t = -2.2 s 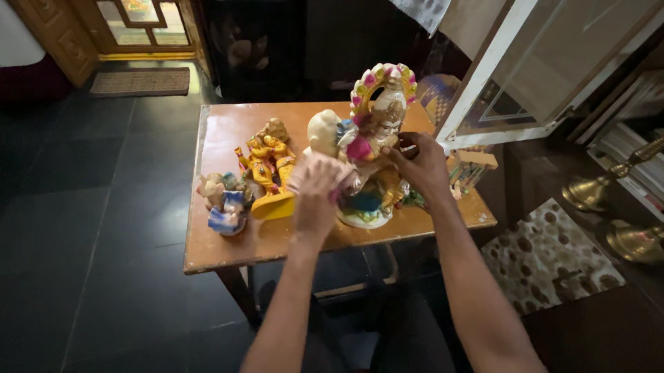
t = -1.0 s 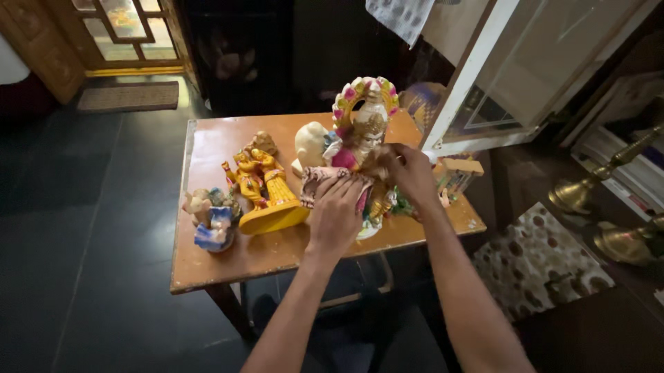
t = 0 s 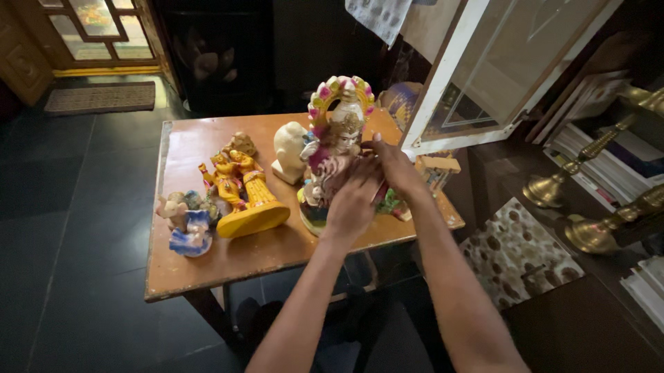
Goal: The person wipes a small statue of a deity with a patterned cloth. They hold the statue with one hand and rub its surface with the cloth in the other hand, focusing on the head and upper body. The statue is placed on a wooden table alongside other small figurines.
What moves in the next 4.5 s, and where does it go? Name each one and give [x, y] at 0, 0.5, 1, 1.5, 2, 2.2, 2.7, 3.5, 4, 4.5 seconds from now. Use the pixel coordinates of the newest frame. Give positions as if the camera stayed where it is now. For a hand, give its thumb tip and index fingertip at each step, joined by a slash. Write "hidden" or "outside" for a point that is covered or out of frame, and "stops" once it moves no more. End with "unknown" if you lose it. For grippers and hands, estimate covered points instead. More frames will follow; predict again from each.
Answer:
pink patterned cloth: [337, 174] [336, 193] [322, 207] [322, 216] [312, 216] [294, 206] [315, 206] [382, 147] [340, 161] [364, 102]
left hand: [377, 190]/[385, 164] [305, 180]/[308, 171] [290, 191]/[278, 169] [336, 206]/[318, 181] [319, 205]/[317, 193] [298, 190]/[291, 180] [325, 192]/[314, 176] [316, 178]/[314, 169] [324, 185]/[311, 127] [344, 182]/[313, 143]
right hand: [379, 132]/[364, 147] [385, 154]/[384, 138] [348, 204]/[349, 210] [364, 182]/[361, 194] [409, 161]/[409, 176] [391, 192]/[385, 205] [366, 203]/[368, 180] [387, 161]/[389, 143] [333, 178]/[320, 177] [387, 116]/[379, 105]

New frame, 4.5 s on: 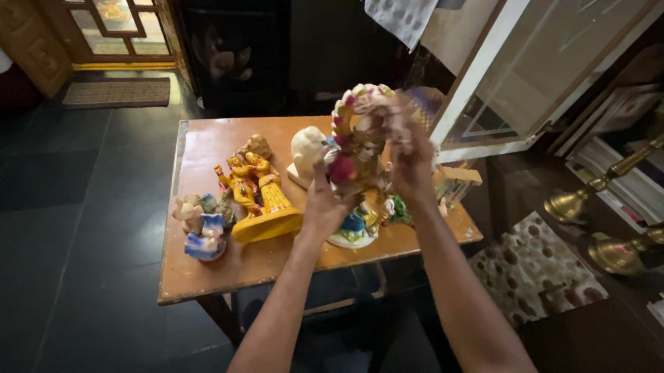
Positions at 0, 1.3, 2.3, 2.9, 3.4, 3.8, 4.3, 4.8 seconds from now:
pink patterned cloth: [384, 112] [345, 104] [343, 101] [335, 160] [369, 199] [387, 180] [356, 183] [321, 179]
left hand: [361, 193]/[332, 153] [362, 197]/[329, 153] [361, 198]/[329, 155] [355, 198]/[343, 175] [359, 195]/[328, 155] [351, 193]/[323, 148] [358, 202]/[322, 156] [334, 207]/[332, 186]
right hand: [408, 128]/[399, 115] [335, 135]/[329, 98] [343, 129]/[347, 90] [334, 172]/[319, 158] [369, 199]/[370, 191] [387, 194]/[372, 175] [368, 184]/[360, 178] [326, 198]/[313, 166]

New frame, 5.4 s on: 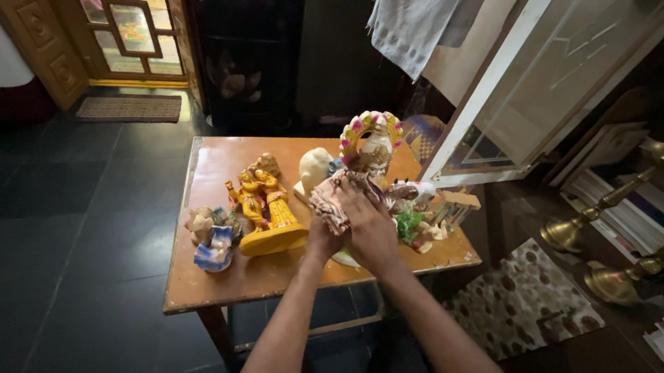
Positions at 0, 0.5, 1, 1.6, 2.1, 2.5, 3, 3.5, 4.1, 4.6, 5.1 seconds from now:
pink patterned cloth: [337, 197] [328, 203] [351, 226] [377, 206] [355, 221] [401, 234] [358, 261] [358, 265] [309, 211] [336, 220] [347, 197]
left hand: [351, 220]/[352, 199] [347, 226]/[346, 209] [358, 218]/[333, 182] [353, 229]/[343, 187] [358, 230]/[342, 188] [340, 234]/[323, 193] [343, 254]/[351, 220] [324, 247]/[332, 207] [306, 213]/[296, 191] [335, 222]/[328, 209] [347, 203]/[339, 190]
right hand: [346, 220]/[340, 190] [338, 218]/[335, 199] [365, 241]/[350, 219] [377, 220]/[370, 200] [368, 235]/[352, 210] [408, 226]/[405, 218] [366, 294]/[363, 263] [362, 280]/[361, 265] [389, 193]/[402, 163] [372, 195]/[391, 173] [377, 194]/[390, 174]

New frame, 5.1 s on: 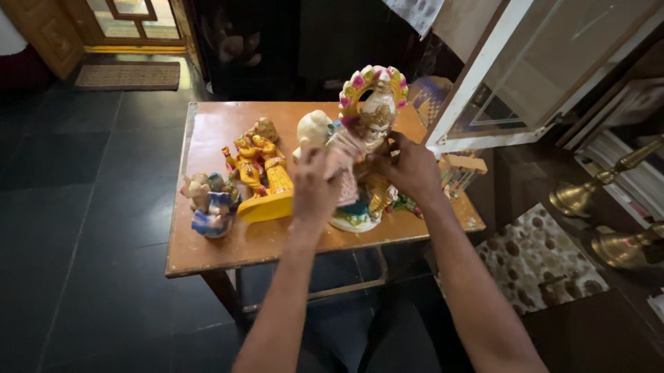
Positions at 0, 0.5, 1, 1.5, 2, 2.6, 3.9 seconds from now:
pink patterned cloth: [342, 161] [326, 185] [325, 182] [317, 212] [333, 224] [307, 214] [363, 237]
left hand: [342, 167]/[333, 153] [320, 186]/[315, 176] [317, 196]/[319, 183] [316, 221]/[301, 213] [336, 232]/[324, 214] [304, 218]/[292, 205] [350, 219]/[357, 205]
right hand: [374, 158]/[388, 136] [371, 156]/[389, 135] [369, 157]/[388, 138] [366, 157]/[383, 145] [366, 158]/[382, 144] [367, 158]/[385, 146] [388, 212]/[386, 182]

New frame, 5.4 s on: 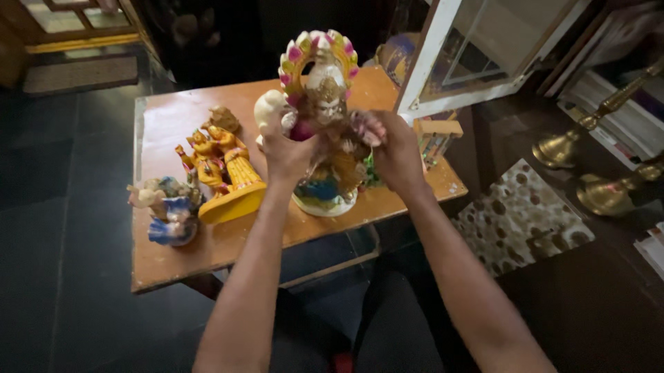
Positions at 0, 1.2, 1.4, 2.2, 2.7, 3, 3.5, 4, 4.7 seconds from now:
pink patterned cloth: [368, 128] [354, 188] [361, 204] [320, 191] [382, 192] [321, 203] [385, 184] [340, 191] [348, 201]
right hand: [380, 142]/[372, 116] [358, 185]/[357, 166] [352, 210]/[356, 183] [341, 196]/[321, 169] [367, 179]/[375, 172] [327, 200]/[318, 177] [374, 175]/[380, 163] [349, 192]/[342, 169] [346, 200]/[345, 182]

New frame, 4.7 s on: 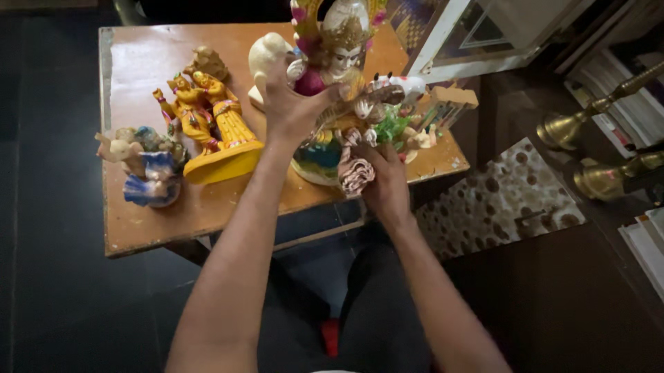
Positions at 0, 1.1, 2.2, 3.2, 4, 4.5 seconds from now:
pink patterned cloth: [356, 171] [360, 167] [377, 183] [356, 184] [333, 207] [334, 206]
right hand: [353, 169]/[354, 150] [363, 164]/[358, 138] [372, 179]/[376, 167] [363, 175]/[356, 164] [340, 206]/[326, 190] [336, 208]/[319, 190]

